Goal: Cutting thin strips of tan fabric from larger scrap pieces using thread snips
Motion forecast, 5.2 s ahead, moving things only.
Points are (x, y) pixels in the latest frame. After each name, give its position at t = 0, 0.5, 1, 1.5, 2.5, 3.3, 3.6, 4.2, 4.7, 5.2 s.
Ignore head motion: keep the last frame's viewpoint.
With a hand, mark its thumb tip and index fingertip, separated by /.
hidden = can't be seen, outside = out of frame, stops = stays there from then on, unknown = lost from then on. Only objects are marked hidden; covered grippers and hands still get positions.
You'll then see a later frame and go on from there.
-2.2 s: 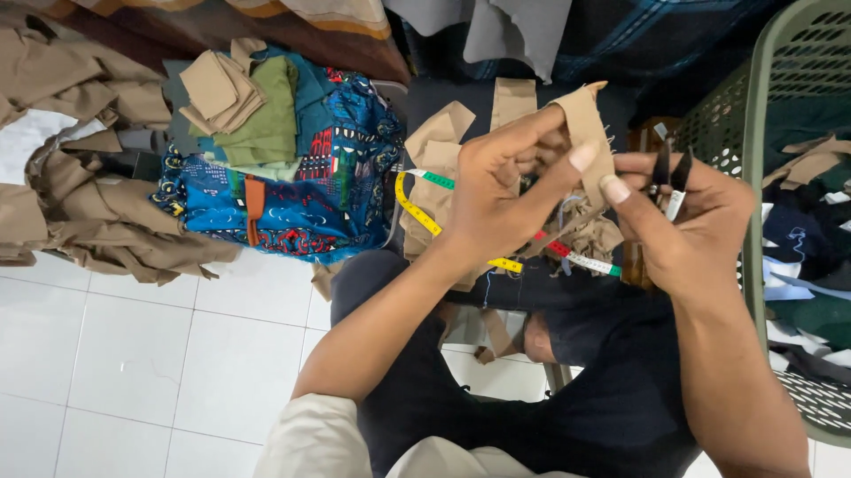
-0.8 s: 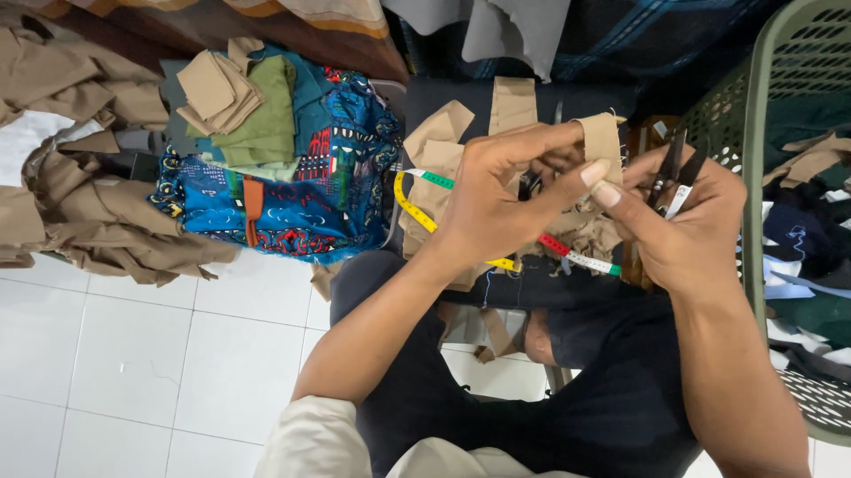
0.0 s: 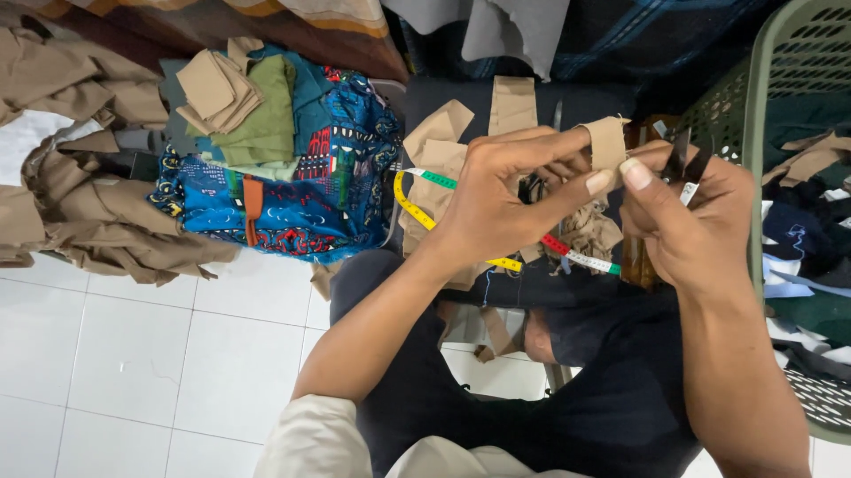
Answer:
tan fabric strip: (606, 146) (591, 139) (599, 143) (603, 146) (605, 146) (618, 157) (609, 150) stops
black thread snips: (687, 170) (673, 182) (633, 189) (633, 189) (637, 189) (690, 176) (716, 166) (643, 182) stops
left hand: (602, 186)/(604, 139) (587, 175)/(571, 102) (600, 180)/(587, 110) (603, 185)/(578, 117) (604, 181)/(584, 125) (613, 195)/(611, 145) (613, 186)/(614, 146) (606, 183)/(602, 125) (607, 184)/(597, 127) (611, 181)/(604, 129)
right hand: (634, 167)/(624, 169) (723, 151)/(628, 133) (648, 177)/(637, 234) (650, 170)/(628, 237) (656, 174)/(637, 244) (641, 164)/(637, 187) (670, 149)/(662, 178) (659, 172)/(649, 234) (657, 167)/(643, 231) (656, 164)/(636, 228)

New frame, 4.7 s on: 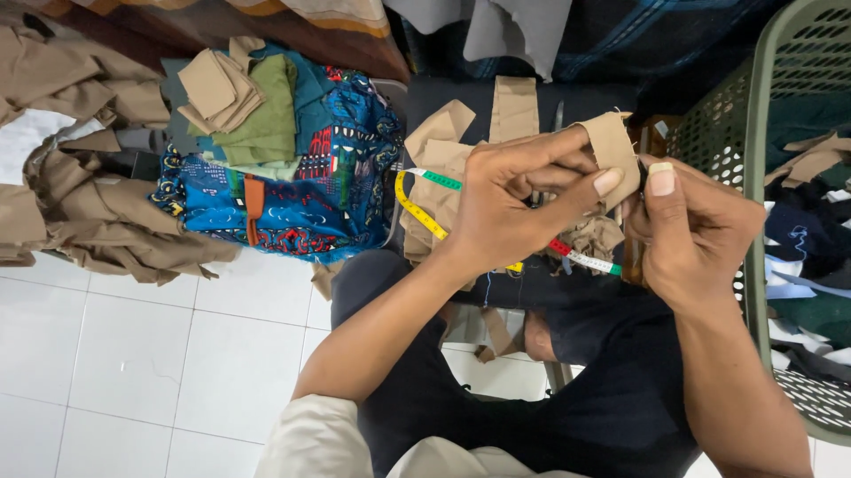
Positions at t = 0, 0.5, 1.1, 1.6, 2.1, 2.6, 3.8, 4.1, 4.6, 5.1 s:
black thread snips: (642, 183) (642, 183) (646, 183) (691, 180) (697, 173) hidden (633, 175) (635, 174) stops
left hand: (607, 186)/(597, 129) (611, 184)/(604, 131) (612, 186)/(606, 134) (616, 188)/(617, 147) (614, 185)/(613, 129) (596, 183)/(590, 117) (601, 187)/(593, 126) (601, 186)/(596, 125) (610, 193)/(611, 137) (611, 195)/(613, 137)
right hand: (657, 169)/(643, 233) (657, 166)/(636, 231) (662, 167)/(648, 239) (648, 162)/(639, 190) (657, 160)/(652, 199) (654, 183)/(634, 147) (639, 184)/(627, 161) (640, 183)/(624, 165) (647, 178)/(636, 153) (647, 177)/(637, 157)

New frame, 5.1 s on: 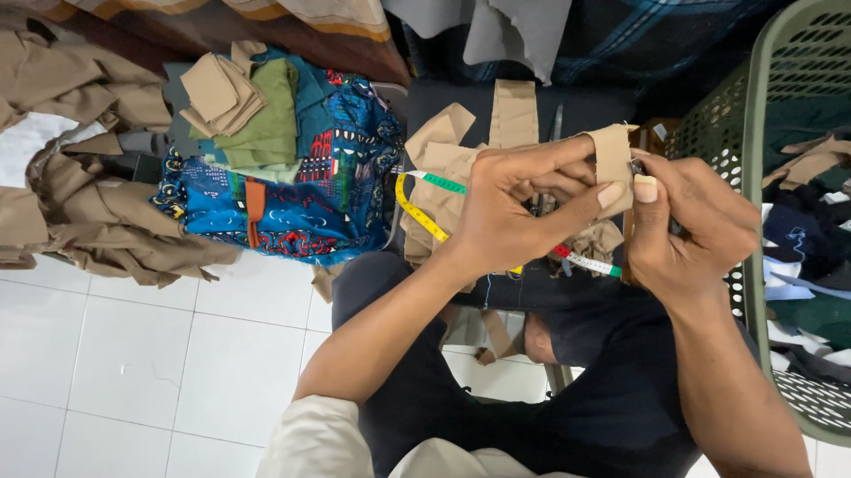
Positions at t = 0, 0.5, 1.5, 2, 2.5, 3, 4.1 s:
black thread snips: (638, 169) (640, 169) (652, 194) (631, 194) stops
left hand: (610, 195)/(612, 138) (611, 196)/(611, 143) (603, 181)/(598, 144) (606, 182)/(595, 133) stops
right hand: (646, 177)/(636, 157) (644, 175)/(631, 160) (681, 184)/(628, 173) (655, 178)/(621, 227) (654, 174)/(613, 224) stops

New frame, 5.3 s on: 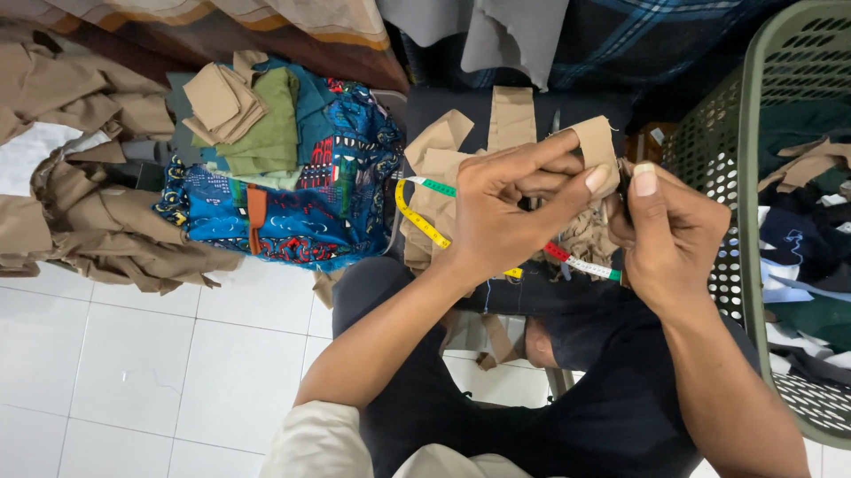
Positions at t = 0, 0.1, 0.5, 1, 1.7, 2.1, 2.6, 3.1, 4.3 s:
black thread snips: (625, 190) (624, 190) (623, 188) (622, 189) (620, 187) (618, 186) (618, 184) (653, 175) (676, 188)
left hand: (597, 183)/(581, 133) (597, 183)/(582, 134) (600, 180)/(583, 134) (600, 181)/(582, 140) (597, 179)/(577, 138) (597, 179)/(578, 136) (598, 180)/(581, 138) (604, 189)/(595, 139) (607, 187)/(601, 145)
right hand: (642, 177)/(630, 241) (643, 176)/(634, 242) (642, 173)/(625, 241) (640, 172)/(622, 239) (637, 173)/(611, 236) (633, 172)/(618, 245) (632, 171)/(613, 238) (625, 169)/(611, 175) (634, 171)/(627, 179)

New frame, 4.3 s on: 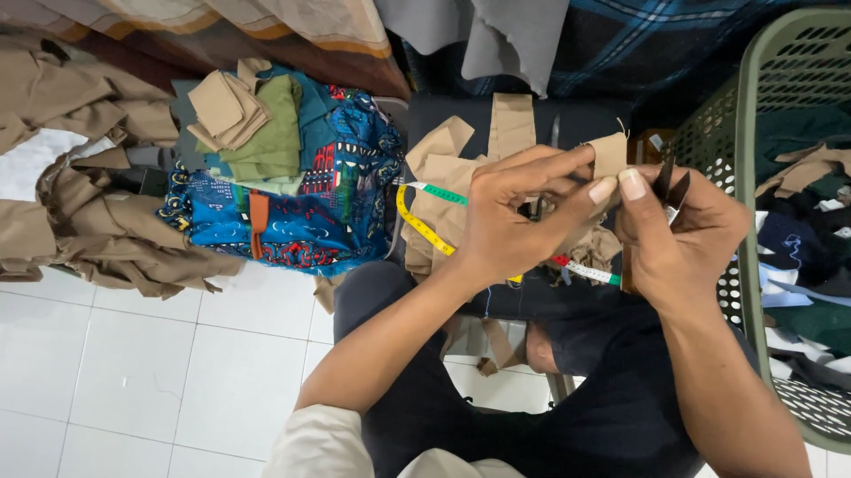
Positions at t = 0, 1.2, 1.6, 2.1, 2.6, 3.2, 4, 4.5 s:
tan fabric strip: (609, 161) (622, 172) (602, 168) (595, 166) (601, 173) (606, 176) stops
black thread snips: (672, 193) (691, 197) (659, 209) (677, 196) (691, 186) (697, 197) (710, 193) (731, 185)
left hand: (604, 191)/(597, 150) (610, 212)/(613, 158) (600, 181)/(604, 161) (591, 175)/(592, 156) (598, 180)/(599, 164) (604, 185)/(606, 169) (608, 194)/(603, 150) (609, 192)/(607, 154)
right hand: (631, 176)/(624, 183) (636, 178)/(634, 187) (609, 186)/(605, 193) (628, 177)/(622, 198) (641, 173)/(637, 159) (639, 170)/(634, 189) (656, 160)/(643, 204) (682, 147)/(679, 214)

